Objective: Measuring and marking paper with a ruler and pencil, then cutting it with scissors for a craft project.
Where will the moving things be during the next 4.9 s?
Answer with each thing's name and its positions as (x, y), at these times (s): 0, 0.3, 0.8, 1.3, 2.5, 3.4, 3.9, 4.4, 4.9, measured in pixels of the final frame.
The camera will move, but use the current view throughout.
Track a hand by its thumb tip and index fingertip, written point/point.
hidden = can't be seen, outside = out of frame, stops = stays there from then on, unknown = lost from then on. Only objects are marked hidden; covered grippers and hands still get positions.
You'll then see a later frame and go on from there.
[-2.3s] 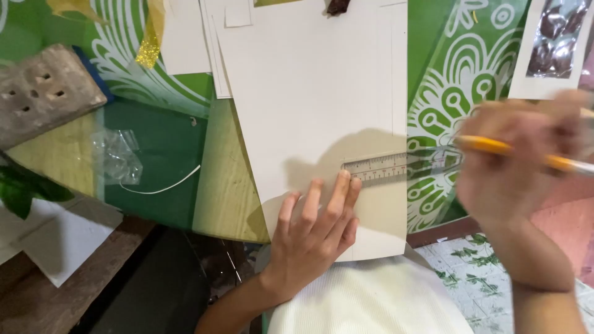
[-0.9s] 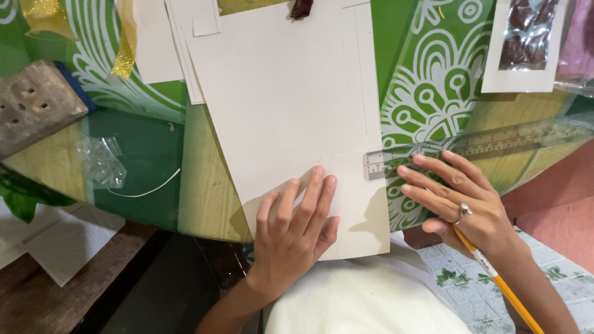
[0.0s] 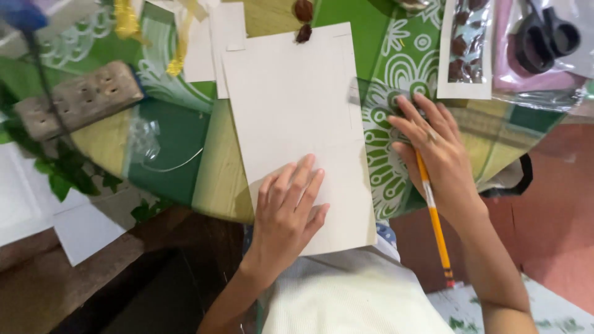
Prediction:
large white paper sheet: (299, 135) (299, 135) (299, 135) (282, 129) (284, 144) (281, 161) (287, 146) stops
clear plastic ruler: (450, 113) (467, 140) (467, 140) (418, 135) (426, 135) (413, 138) (385, 135) (445, 196) (402, 171)
yellow pencil: (432, 209) (488, 262) (545, 215) (519, 207) (509, 207) (558, 223) (460, 235) (554, 276) (493, 232)
left hand: (326, 203)/(321, 171) (340, 310)/(345, 295) (335, 289)/(339, 267) (306, 270)/(328, 263) (295, 258)/(315, 250) (322, 278)/(321, 249) (338, 235)/(326, 198) (331, 233)/(326, 207) (336, 236)/(328, 204)
right hand: (394, 143)/(393, 119) (457, 176)/(458, 167) (526, 127)/(548, 110) (485, 150)/(516, 143) (472, 148)/(505, 139) (527, 168)/(472, 153) (413, 191)/(422, 160) (564, 192)/(556, 189) (490, 184)/(493, 189)

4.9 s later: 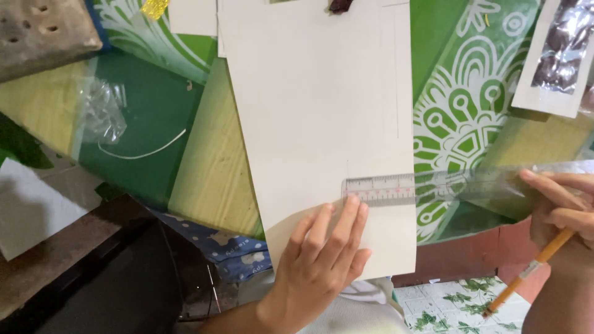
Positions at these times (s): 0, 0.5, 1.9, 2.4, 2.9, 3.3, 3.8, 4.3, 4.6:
clear plastic ruler: (473, 183) (476, 198) (477, 176) (473, 173) stops
yellow pencil: (538, 262) hidden (470, 197) (468, 191) (462, 186) (464, 184) (461, 194) (469, 195) (465, 198)
left hand: (366, 245)/(364, 207) (365, 258)/(367, 218) (369, 261)/(370, 223) stops
right hand: (546, 207)/(548, 213) outside/(570, 207) (391, 171)/(428, 188) (387, 175)/(427, 176) (386, 165)/(421, 179) (384, 166)/(422, 180) (380, 184)/(411, 178) (393, 180)/(426, 180) (390, 181)/(421, 182)

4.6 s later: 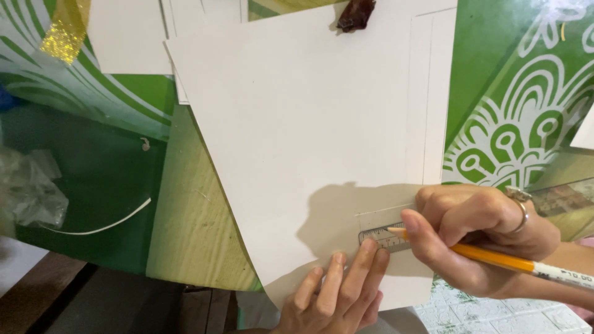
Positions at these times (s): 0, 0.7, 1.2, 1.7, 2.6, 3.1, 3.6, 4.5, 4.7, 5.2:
yellow pencil: (515, 264) (521, 253) (532, 261) (511, 270) (500, 263) (491, 258) (486, 255) (478, 260) (479, 256) (482, 262)
right hand: (409, 223)/(454, 237) (408, 222)/(455, 238) (418, 233)/(460, 247) (415, 231)/(459, 241) (409, 207)/(459, 237) (409, 205)/(454, 237) (410, 204)/(457, 241) (398, 206)/(453, 252) (402, 205)/(448, 240) (399, 206)/(452, 249)

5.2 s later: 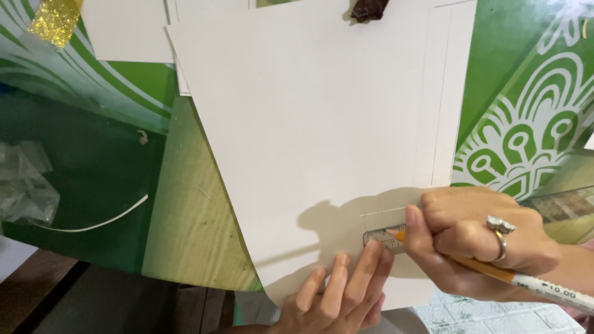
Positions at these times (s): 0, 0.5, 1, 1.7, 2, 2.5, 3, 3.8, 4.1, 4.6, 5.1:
large white paper sheet: (329, 148) (329, 148) (329, 148) (305, 256) (337, 278) (354, 269) (313, 272) (176, 243) (199, 300) (234, 282) outside
clear plastic ruler: (517, 212) (517, 212) (532, 253) outside outside stops
yellow pencil: (510, 277) (510, 273) outside hidden hidden hidden hidden hidden hidden hidden hidden
dark dried petal: (369, 8) (369, 8) (369, 8) (369, 8) (369, 8) (369, 8) (369, 8) outside (317, 98) outside outside
left hand: (384, 294)/(385, 249) (384, 294)/(385, 249) (385, 298)/(386, 259) outside/(372, 331) outside outside outside outside outside outside outside
right hand: (406, 209)/(463, 256) (405, 209)/(460, 255) (520, 239)/(558, 252) (537, 292)/(554, 273) outside outside outside outside outside outside/(527, 319) outside

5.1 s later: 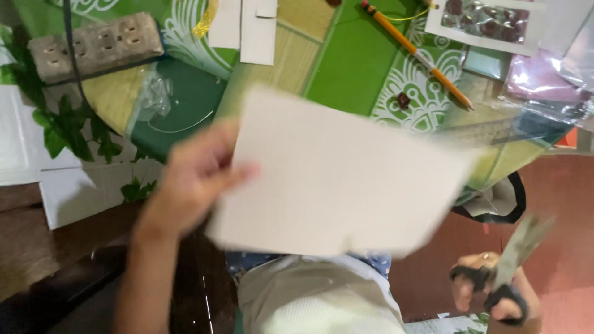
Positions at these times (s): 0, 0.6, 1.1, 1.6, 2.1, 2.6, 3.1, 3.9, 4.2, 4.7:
large white paper sheet: (334, 176) (339, 141) (331, 139) (355, 125) (359, 134) (351, 128) (362, 128) (368, 129) (367, 130) (363, 130)
black-handled scissors: (504, 274) (391, 228) (386, 215) (372, 247) (376, 246) (372, 244) (373, 247) (373, 239) (369, 237) (366, 238)
left hand: (254, 168)/(262, 126) (274, 16)/(295, 30) (297, 180)/(284, 135) (333, 184)/(329, 140) (329, 183)/(324, 138) (337, 191)/(324, 139) (336, 189)/(324, 136) (341, 191)/(329, 138) stops
right hand: (497, 313)/(465, 272) (399, 261)/(389, 262) (392, 247)/(380, 249) (404, 277)/(368, 286) (401, 284)/(365, 268) (387, 278)/(362, 281) (384, 278)/(365, 274) (384, 269)/(367, 268) (379, 266)/(364, 265) (373, 268)/(367, 268)

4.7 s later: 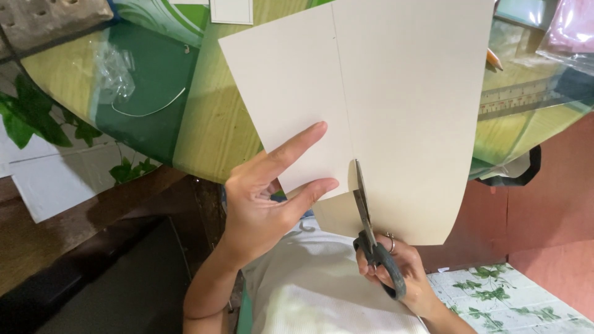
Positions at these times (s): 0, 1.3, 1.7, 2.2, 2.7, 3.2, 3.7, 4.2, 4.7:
large white paper sheet: (367, 113) (365, 118) (360, 115) (360, 118) (374, 128) (375, 128) (371, 129) (381, 134) (382, 134)
black-handled scissors: (369, 236) (371, 230) (369, 227) (373, 233) (376, 229) (376, 228) stops
left hand: (334, 190)/(318, 130) (342, 199)/(330, 140) (340, 198)/(327, 139) (340, 205)/(325, 142) (351, 217)/(339, 157) (351, 212)/(342, 156) (350, 214)/(338, 157) (356, 223)/(348, 166) (337, 197)/(327, 154)
right hand: (376, 269)/(370, 266) (375, 262)/(366, 258) (372, 262)/(362, 246) (380, 269)/(374, 265) (378, 262)/(365, 250) (373, 256)/(368, 251) (371, 260)/(369, 256) (375, 258)/(363, 238) (372, 258)/(372, 254)

